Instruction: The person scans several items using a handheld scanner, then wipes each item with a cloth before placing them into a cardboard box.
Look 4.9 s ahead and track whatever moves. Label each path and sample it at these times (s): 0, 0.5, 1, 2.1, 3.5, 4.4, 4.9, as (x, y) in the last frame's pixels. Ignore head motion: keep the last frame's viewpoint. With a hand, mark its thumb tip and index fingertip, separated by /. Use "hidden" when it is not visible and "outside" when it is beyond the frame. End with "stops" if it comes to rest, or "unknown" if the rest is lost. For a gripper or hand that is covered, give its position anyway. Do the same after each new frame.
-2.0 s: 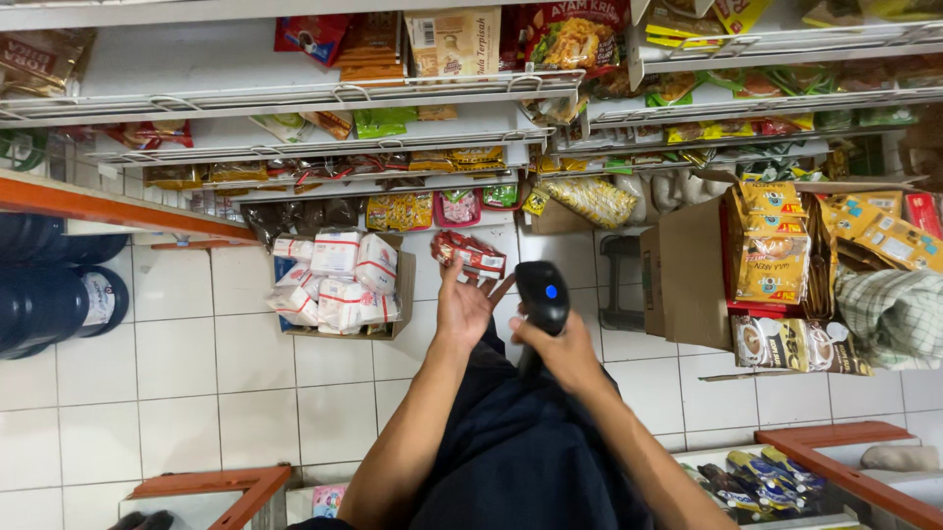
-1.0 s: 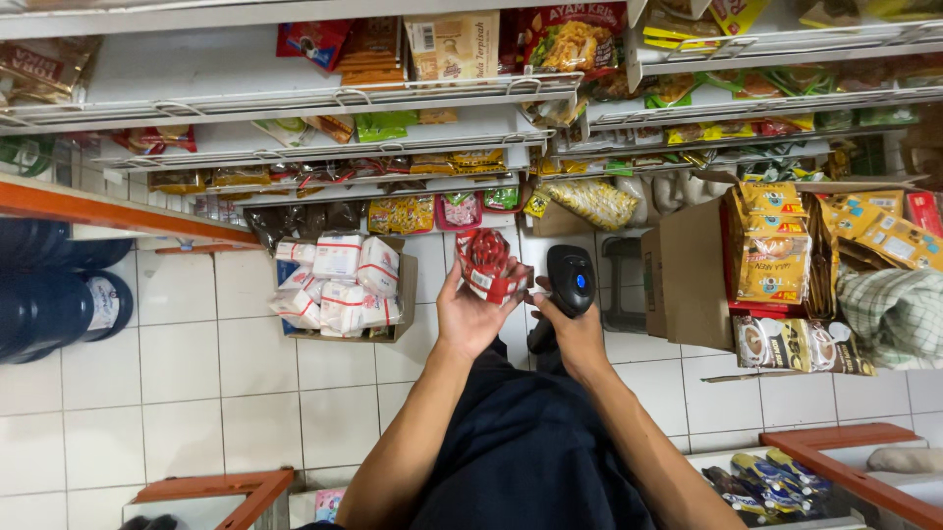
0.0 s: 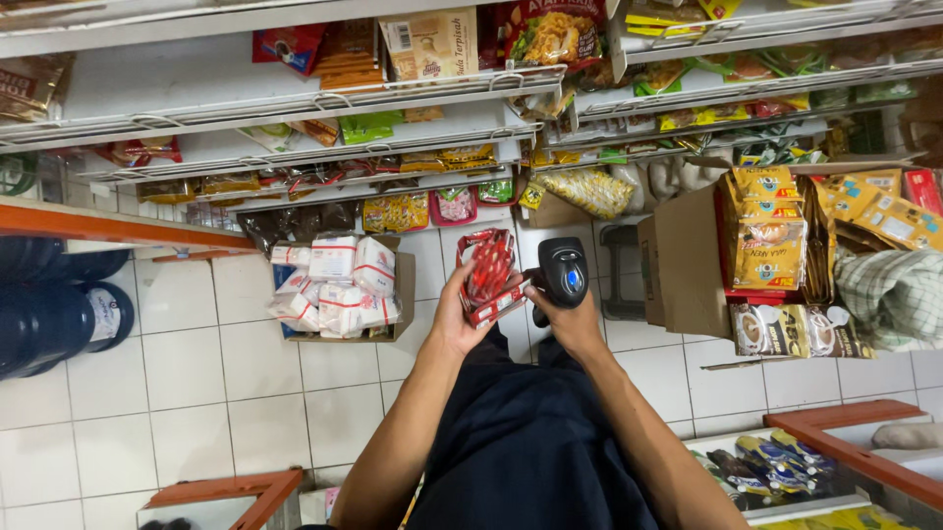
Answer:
black handheld barcode scanner: (563, 272) (573, 271) (584, 266) (579, 263) (596, 250) (588, 252) (582, 258)
bundle of red Nescafe sachets: (491, 275) (504, 281) (515, 283) (519, 278) (512, 279) (528, 300) (527, 293)
left hand: (470, 261)/(500, 257) (491, 278)/(505, 261) (503, 285)/(522, 277) (515, 277)/(513, 257) (499, 280)/(502, 260) (511, 304)/(528, 286) (529, 290)/(530, 273)
right hand: (526, 292)/(530, 284) (535, 288)/(545, 266) (547, 280)/(556, 268) (538, 284)/(551, 265) (549, 268)/(561, 254) (544, 267)/(555, 250) (535, 272)/(550, 256)

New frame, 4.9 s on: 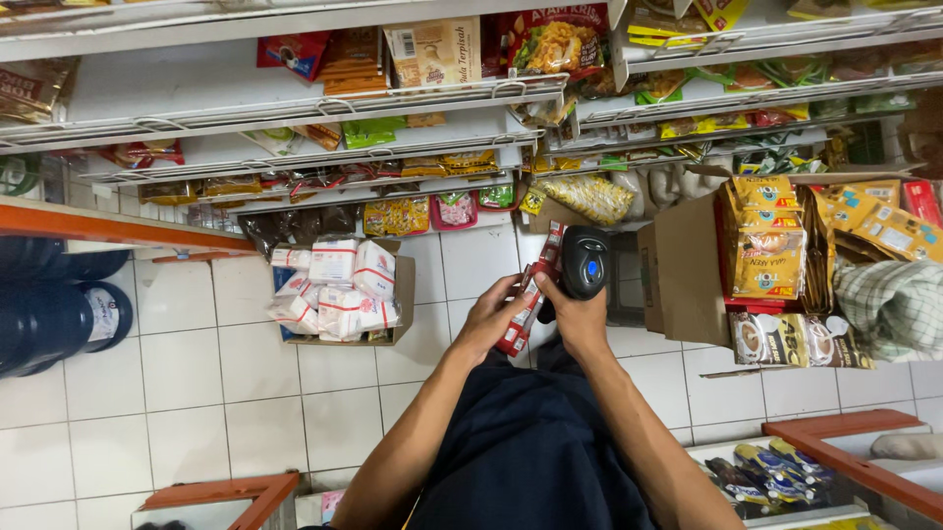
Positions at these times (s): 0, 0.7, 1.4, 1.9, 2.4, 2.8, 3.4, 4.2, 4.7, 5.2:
black handheld barcode scanner: (584, 264) (544, 296) (561, 278) (566, 276) (567, 270) (563, 267) (537, 292) (561, 283) (631, 253) (607, 209)
bundle of red Nescafe sachets: (529, 297) (485, 295) (497, 291) (513, 284) (512, 289) (508, 288) (474, 284) (494, 288) (562, 265) (539, 232)
left hand: (530, 294)/(532, 278) (499, 313)/(483, 277) (508, 330)/(493, 277) (514, 324)/(510, 278) (512, 312)/(482, 268) (487, 294)/(470, 248) (489, 314)/(456, 250) (510, 327)/(479, 253) (557, 290)/(534, 222) (514, 239)/(522, 197)
right hand: (537, 277)/(552, 261) (537, 326)/(544, 317) (539, 304)/(545, 289) (542, 296)/(542, 272) (539, 292)/(547, 259) (529, 304)/(537, 266) (524, 324)/(532, 304) (534, 315)/(542, 285) (581, 274)/(597, 225) (560, 238)/(567, 172)

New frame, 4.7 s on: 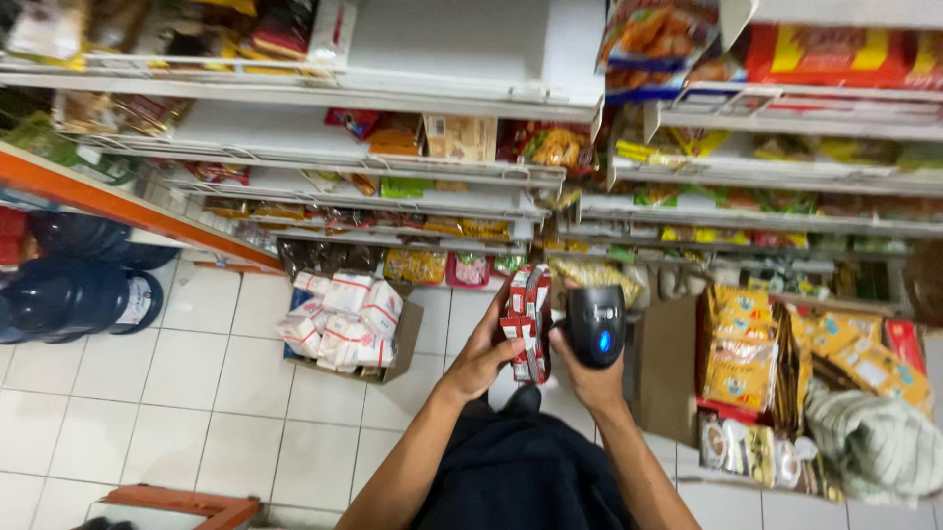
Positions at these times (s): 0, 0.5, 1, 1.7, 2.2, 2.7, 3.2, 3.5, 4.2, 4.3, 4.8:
black handheld barcode scanner: (595, 325) (568, 290) (472, 60) hidden hidden hidden hidden outside (889, 472) (895, 466) (890, 408)
bundle of red Nescafe sachets: (528, 322) (507, 288) (386, 108) outside hidden hidden hidden hidden hidden hidden hidden
left hand: (522, 344)/(518, 282) (491, 292)/(508, 258) (346, 108)/(359, 76) outside unknown
right hand: (548, 335)/(571, 295) (528, 298)/(544, 245) (488, 129)/(513, 92) outside outside outside outside (809, 76)/(913, 11) (737, 440)/(736, 444) (741, 438)/(741, 438) (727, 401)/(745, 396)

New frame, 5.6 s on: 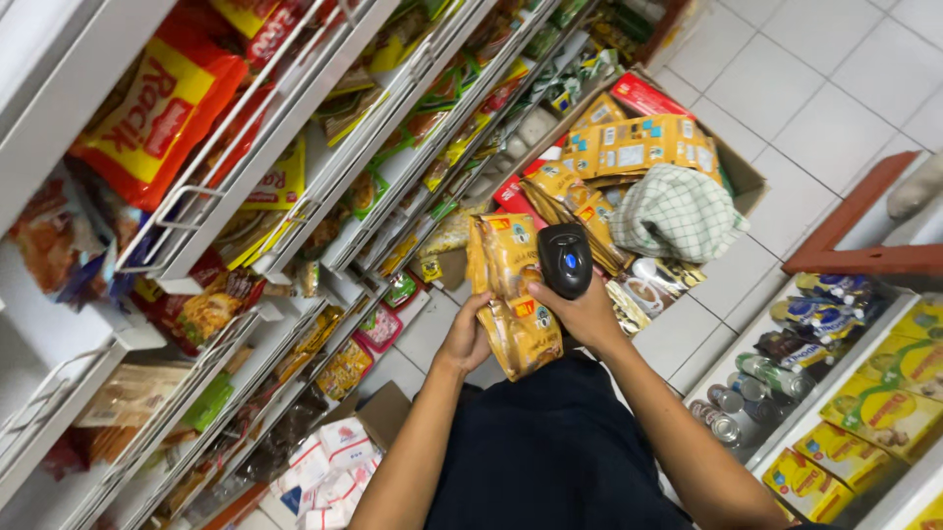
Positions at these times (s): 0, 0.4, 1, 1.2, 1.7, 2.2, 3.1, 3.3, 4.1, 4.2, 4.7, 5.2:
black handheld barcode scanner: (564, 261) (582, 273) (552, 299) (532, 281) stops
stack of yellow TOP Gula Aren coffee sachets: (513, 294) (523, 301) (496, 310) (493, 313) (499, 267) (385, 324) (469, 335) (464, 338) (432, 333) (429, 327) (418, 339) (421, 377)
green and white checked cloth: (676, 213) (676, 213) (676, 213) (658, 224) (506, 321) (407, 376) (493, 298) (491, 308) (449, 331) (452, 343) (446, 334) (429, 342)
left hand: (487, 290)/(514, 278) (496, 287)/(532, 286) (464, 297)/(505, 287) (462, 300)/(500, 287) (476, 291)/(505, 276) (367, 352)/(406, 312) (427, 325)/(475, 305) (421, 326)/(471, 303) (403, 338)/(418, 313) (410, 334)/(413, 309) (385, 343)/(405, 317) (398, 353)/(435, 345)
right hand: (531, 288)/(542, 269) (566, 298)/(592, 269) (547, 289)/(577, 250) (615, 236)/(646, 197) (486, 372)/(489, 328) (401, 418)/(388, 367) (492, 306)/(492, 281) (489, 313)/(491, 283) (452, 366)/(450, 317) (457, 381)/(441, 338) (453, 368)/(445, 318) (426, 381)/(415, 342)

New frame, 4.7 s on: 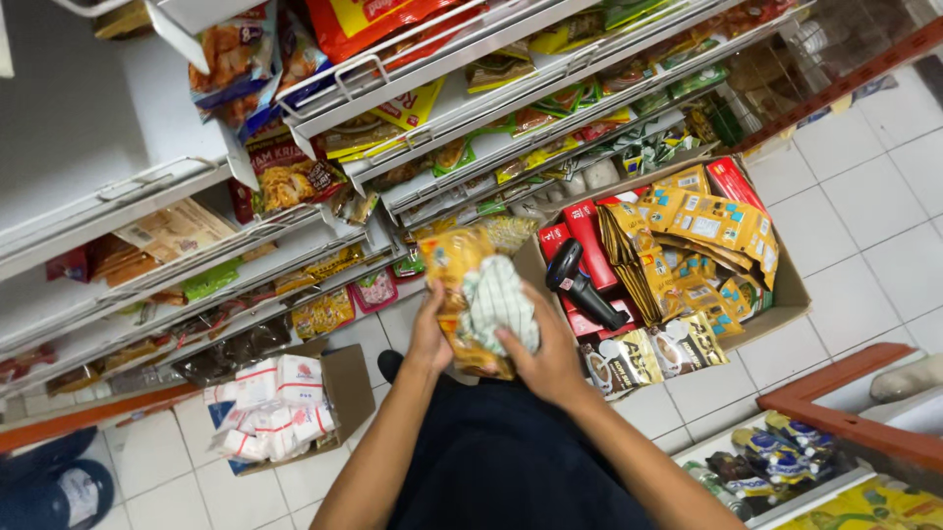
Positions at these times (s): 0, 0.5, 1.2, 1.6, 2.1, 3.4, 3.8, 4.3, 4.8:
stack of yellow TOP Gula Aren coffee sachets: (463, 299) (442, 333) (259, 386) (235, 466) (100, 490) outside hidden hidden hidden
green and white checked cloth: (501, 305) (469, 309) (224, 446) (175, 449) (215, 447) outside outside outside hidden
left hand: (437, 285)/(460, 275) (438, 301)/(472, 312) (246, 403)/(277, 378) (208, 476)/(245, 447) (77, 512)/(102, 470) outside unknown
right hand: (504, 331)/(524, 287) (476, 329)/(483, 293) (258, 460)/(266, 410) (206, 444)/(208, 408) (235, 440)/(234, 409) outside unknown

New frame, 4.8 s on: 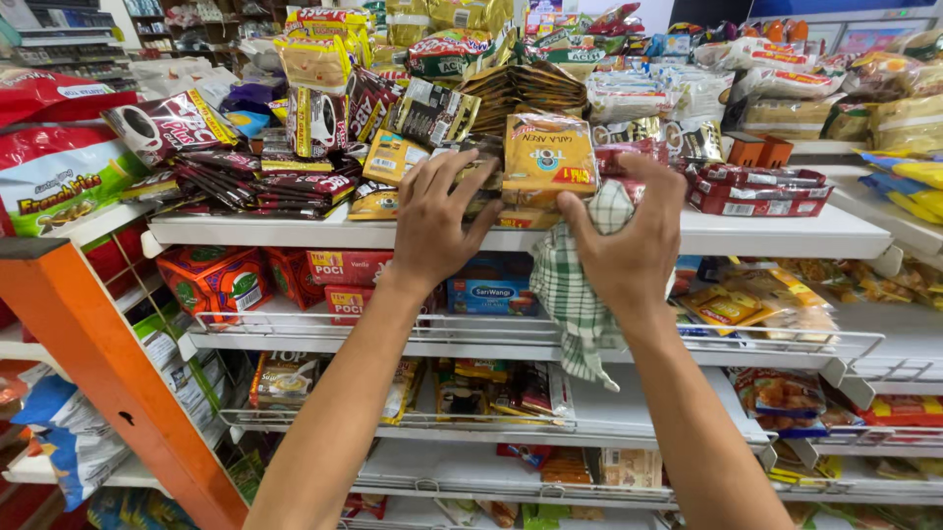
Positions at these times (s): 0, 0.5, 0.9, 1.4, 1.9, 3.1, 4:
green and white checked cloth: (578, 280) (583, 281) (565, 327) outside outside outside outside
left hand: (500, 202)/(489, 161) (492, 215)/(489, 182) (497, 261)/(501, 227) outside/(641, 512) outside outside outside
right hand: (572, 200)/(625, 170) (548, 221)/(566, 186) (528, 271)/(550, 219) (658, 527)/(676, 499) outside outside outside

